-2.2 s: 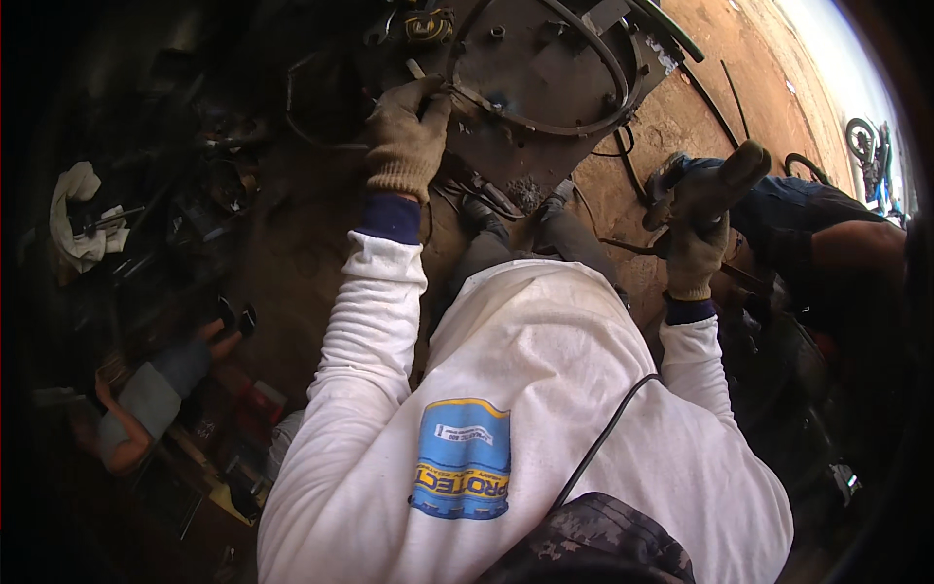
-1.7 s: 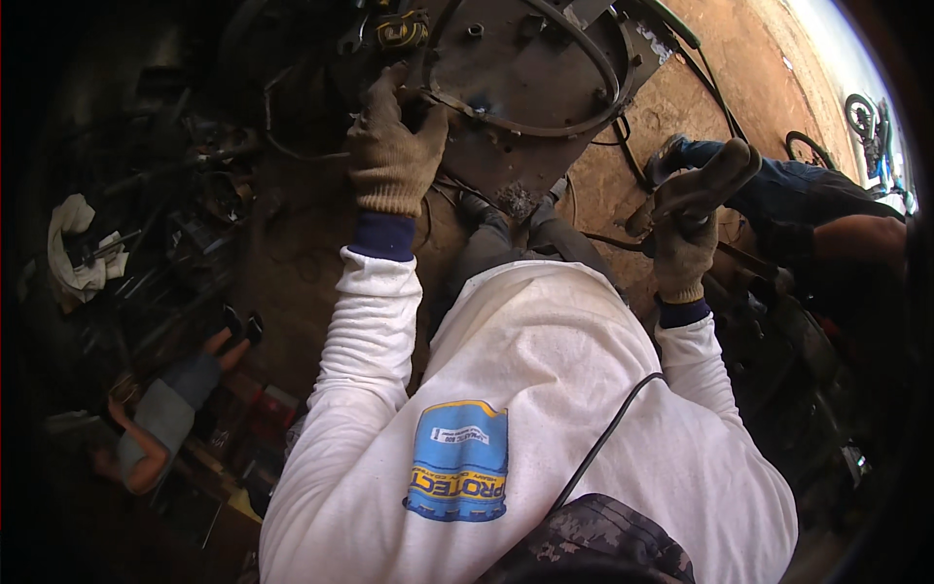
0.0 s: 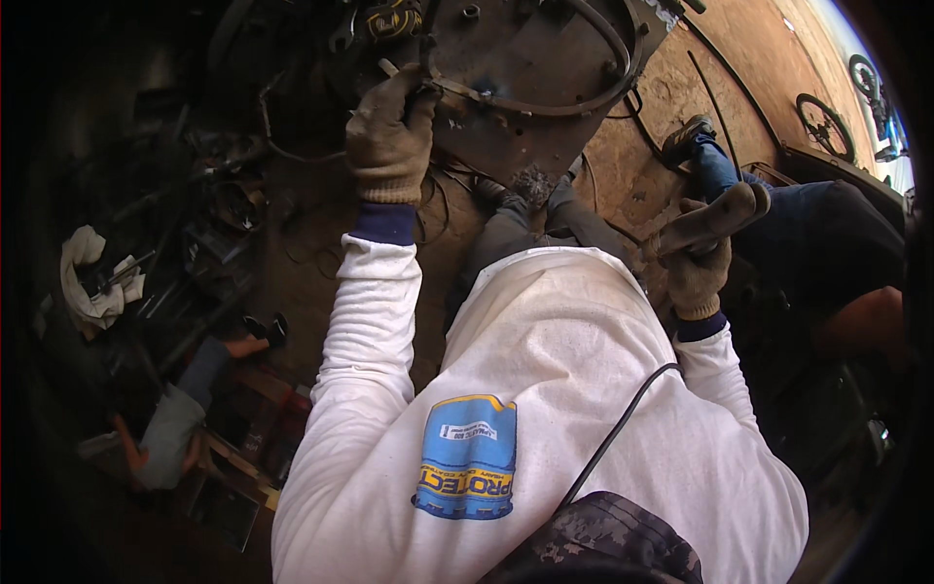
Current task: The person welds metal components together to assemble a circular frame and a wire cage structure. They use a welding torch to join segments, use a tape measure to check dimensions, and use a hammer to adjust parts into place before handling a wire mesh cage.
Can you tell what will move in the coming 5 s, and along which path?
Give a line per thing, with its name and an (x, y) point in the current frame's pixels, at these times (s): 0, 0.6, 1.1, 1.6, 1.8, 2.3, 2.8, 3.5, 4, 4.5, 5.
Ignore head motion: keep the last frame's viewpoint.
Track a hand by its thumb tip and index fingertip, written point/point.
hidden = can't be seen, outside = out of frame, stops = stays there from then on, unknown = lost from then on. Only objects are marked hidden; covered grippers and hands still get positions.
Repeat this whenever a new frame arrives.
welding electrode holder with rod: (715, 219) (688, 236) (672, 236) (641, 257) (609, 279) (555, 278) (564, 273) (567, 261) stops
left hand: (430, 93)/(415, 69) (431, 89)/(410, 69) (428, 90)/(408, 71) (427, 83)/(410, 64) (446, 82)/(434, 69) (435, 86)/(432, 61) (414, 83)/(428, 69) (415, 69)/(431, 55) (432, 77)/(432, 57) (430, 77)/(431, 62) (429, 78)/(431, 66)
right hand: (660, 242)/(686, 205) (646, 254)/(667, 218) (637, 260)/(656, 224) (615, 274)/(647, 234) (604, 289)/(619, 244) (521, 291)/(547, 267) (529, 286)/(554, 266) (534, 273)/(556, 251) (545, 274)/(560, 255) (536, 273)/(557, 255) (536, 274)/(558, 252)

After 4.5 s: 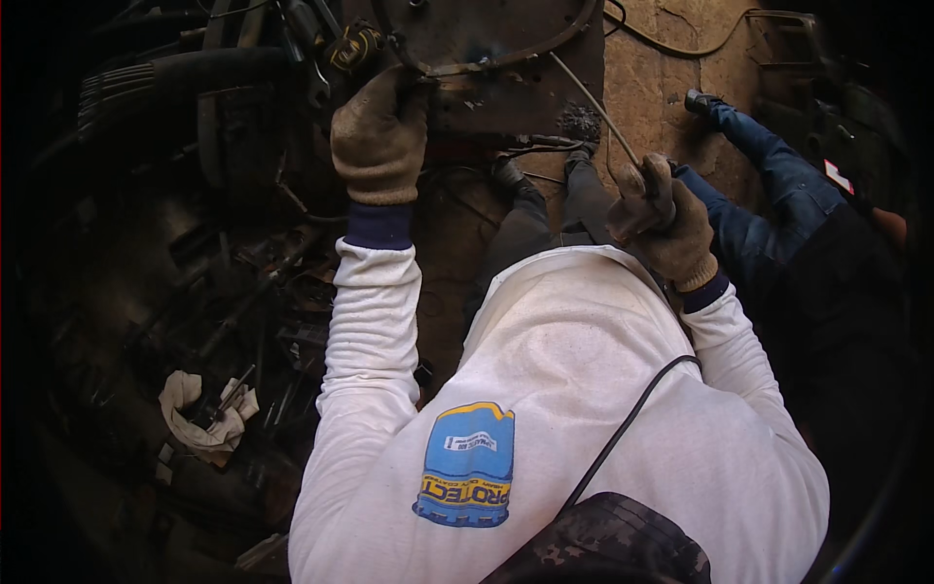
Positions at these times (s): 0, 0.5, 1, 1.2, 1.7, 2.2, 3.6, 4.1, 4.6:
welding electrode holder with rod: (647, 194) (647, 194) (646, 192) (647, 194) (645, 194) (643, 196) (668, 104) (641, 96) (649, 93)
left hand: (422, 85)/(413, 70) (421, 86)/(417, 74) (422, 84)/(413, 69) (423, 83)/(412, 70) (434, 86)/(408, 67) (427, 83)/(417, 71) (404, 117)/(391, 105) (402, 106)/(383, 91) (407, 109)/(403, 89)
right hand: (625, 218)/(635, 191) (625, 219)/(635, 187) (624, 219)/(633, 187) (628, 218)/(637, 190) (625, 219)/(631, 196) (622, 221)/(629, 193) (678, 159)/(656, 115) (665, 148)/(633, 111) (666, 141)/(635, 112)

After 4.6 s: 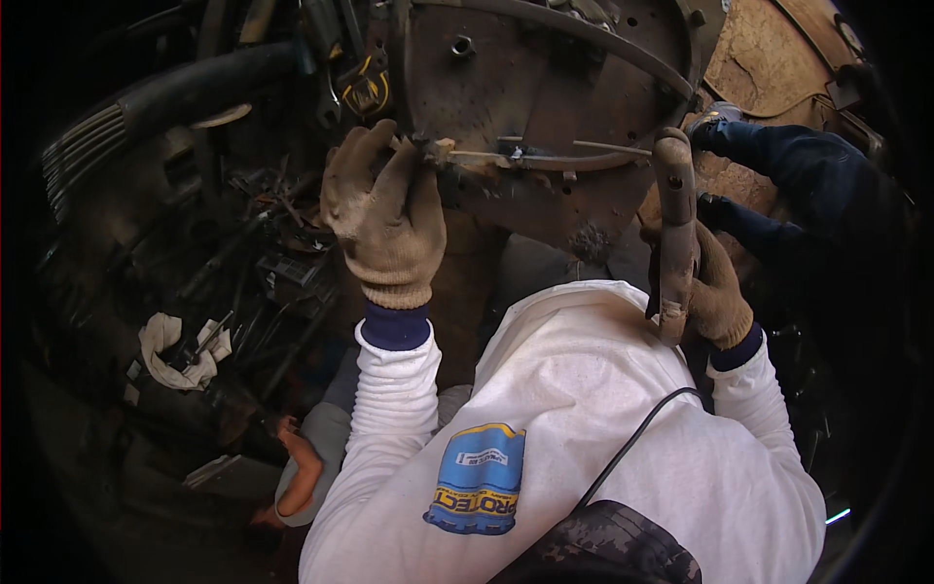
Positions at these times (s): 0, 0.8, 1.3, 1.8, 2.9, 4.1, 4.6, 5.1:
welding electrode holder with rod: (676, 215) (648, 206) (648, 206) (648, 206) (805, 264) (808, 273) (811, 259) (810, 251)
left hand: (419, 163)/(419, 146) (415, 173)/(414, 149) (396, 167)/(396, 137) (402, 171)/(399, 143) (406, 115)/(417, 76) (408, 118)/(408, 77) (400, 124)/(407, 82) (403, 126)/(409, 84)
right hand: (663, 288)/(656, 214) (639, 283)/(642, 214) (640, 285)/(637, 217) (639, 282)/(638, 215) (771, 298)/(745, 244) (781, 317)/(760, 240) (778, 299)/(759, 234) (780, 296)/(759, 225)

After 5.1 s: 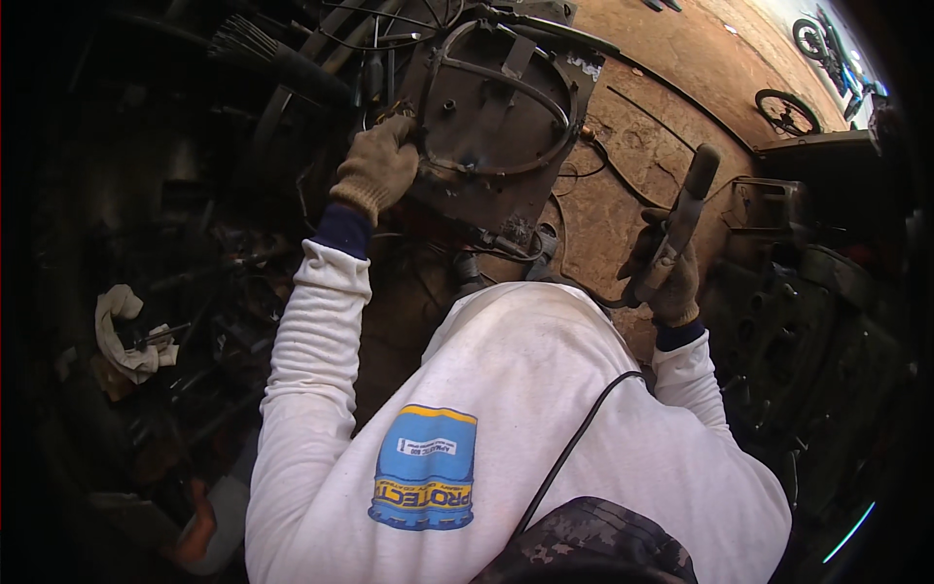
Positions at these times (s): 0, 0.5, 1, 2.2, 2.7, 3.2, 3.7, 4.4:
welding electrode holder with rod: (687, 206) (692, 209) (697, 212) (702, 221) (705, 222) (708, 203) (711, 188) (705, 132)
left hand: (407, 144)/(415, 126) (408, 144)/(413, 125) (415, 47)/(427, 39) (471, 41)/(471, 36) (476, 31)/(473, 43) (477, 28)/(472, 40) (472, 23)/(461, 28) (452, 213)/(444, 192)
right hand: (673, 242)/(647, 210) (677, 241)/(651, 211) (682, 243)/(657, 213) (692, 243)/(666, 221) (694, 244)/(670, 221) (698, 229)/(672, 205) (701, 216)/(677, 190) (699, 153)/(673, 131)

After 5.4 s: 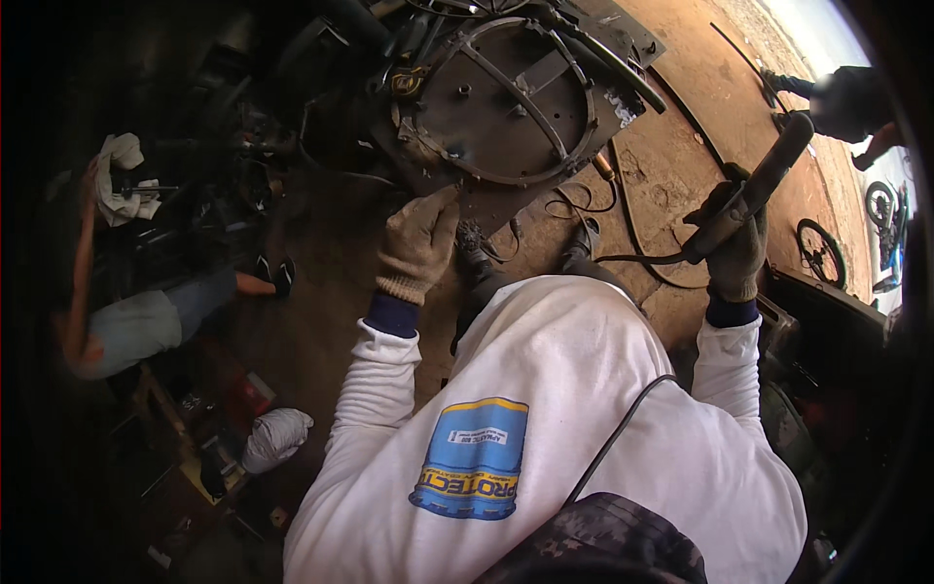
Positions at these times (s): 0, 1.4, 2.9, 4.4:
metal-handled hammer: (607, 58) (607, 58) (585, 44) (409, 75)
left hand: (453, 209)/(452, 191) (575, 186)/(561, 174) (634, 84)/(589, 42) (357, 94)/(371, 75)

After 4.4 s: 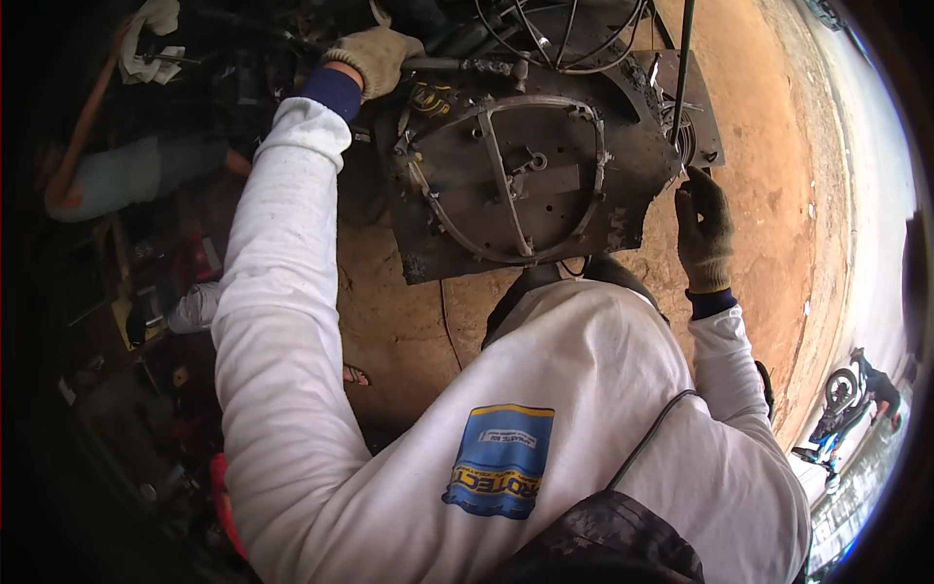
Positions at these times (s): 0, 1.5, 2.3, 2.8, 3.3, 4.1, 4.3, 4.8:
metal-handled hammer: (455, 66) (486, 60) (486, 60) (486, 60) (486, 60) hidden hidden hidden
yellow and black tape measure: (429, 101) (606, 264) (566, 211) (419, 139) (451, 130) (350, 233) (417, 321) (463, 377)
left hand: (391, 67)/(417, 49) (614, 281)/(636, 200) (596, 224)/(607, 204) (513, 103)/(511, 94) (505, 113)/(492, 103) (418, 191)/(420, 183) (464, 305)/(457, 305) (488, 357)/(475, 364)
right hand: (683, 192)/(692, 169) (628, 246)/(620, 224) (696, 160)/(688, 158) (671, 129)/(657, 115) (683, 123)/(671, 112) (607, 51)/(590, 36) (448, 75)/(427, 68) (392, 123)/(373, 111)

